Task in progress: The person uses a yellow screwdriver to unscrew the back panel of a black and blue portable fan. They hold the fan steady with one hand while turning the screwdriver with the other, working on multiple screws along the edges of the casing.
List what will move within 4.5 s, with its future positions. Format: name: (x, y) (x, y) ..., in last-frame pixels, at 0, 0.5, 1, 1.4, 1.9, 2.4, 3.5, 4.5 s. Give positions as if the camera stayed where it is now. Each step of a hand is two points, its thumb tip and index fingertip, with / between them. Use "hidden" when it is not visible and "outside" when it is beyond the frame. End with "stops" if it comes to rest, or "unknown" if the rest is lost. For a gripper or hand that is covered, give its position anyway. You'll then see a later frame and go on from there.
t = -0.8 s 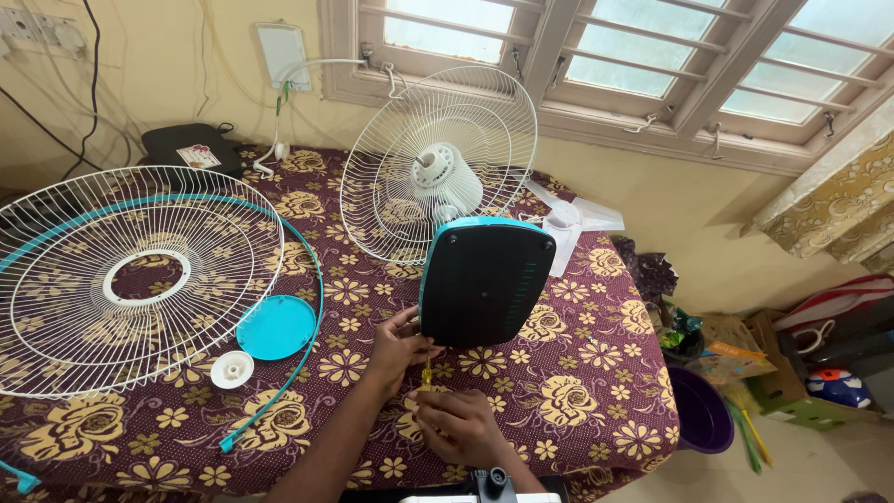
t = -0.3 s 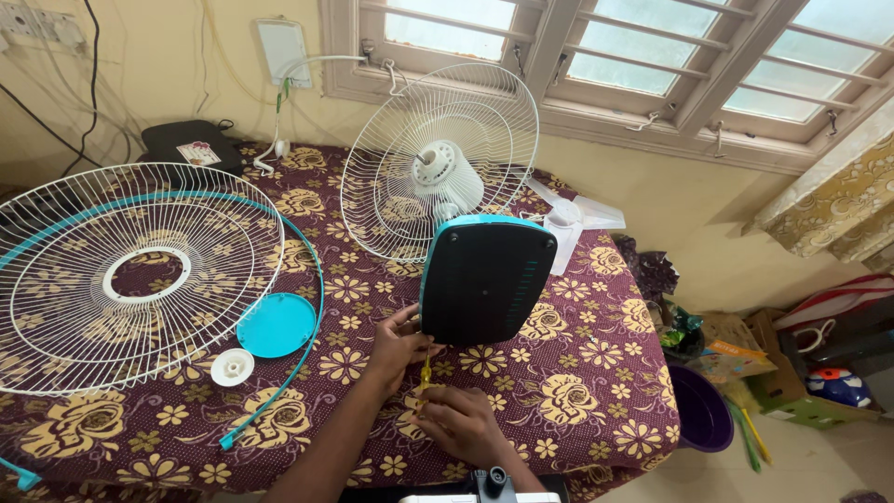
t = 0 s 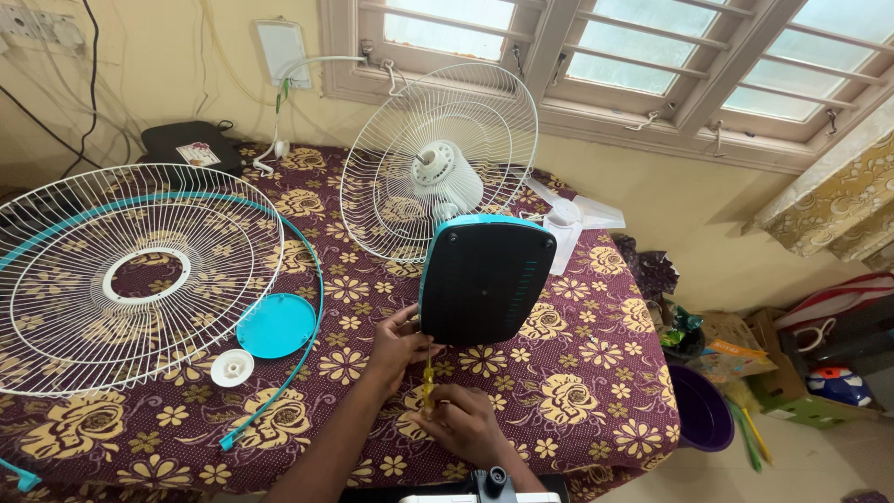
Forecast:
right hand: (412, 420)/(438, 419) (419, 414)/(430, 412) (417, 417)/(422, 410) (412, 420)/(421, 410) (419, 411)/(436, 403) (425, 404)/(433, 393) (423, 405)/(440, 391) (424, 405)/(453, 398)

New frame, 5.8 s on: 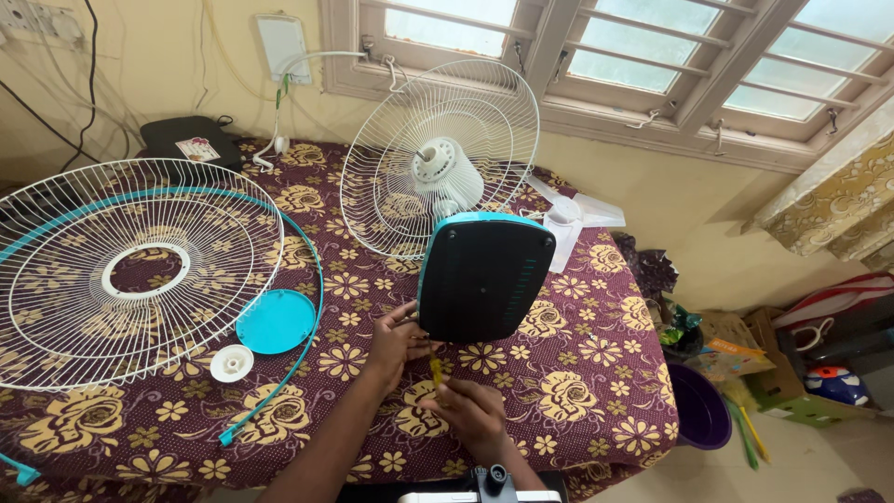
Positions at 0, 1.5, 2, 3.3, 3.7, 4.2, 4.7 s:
right hand: (423, 407)/(439, 393) (427, 398)/(455, 401) (429, 396)/(459, 401) (422, 401)/(432, 379) (421, 404)/(445, 394) (434, 405)/(427, 392) (415, 419)/(423, 403)

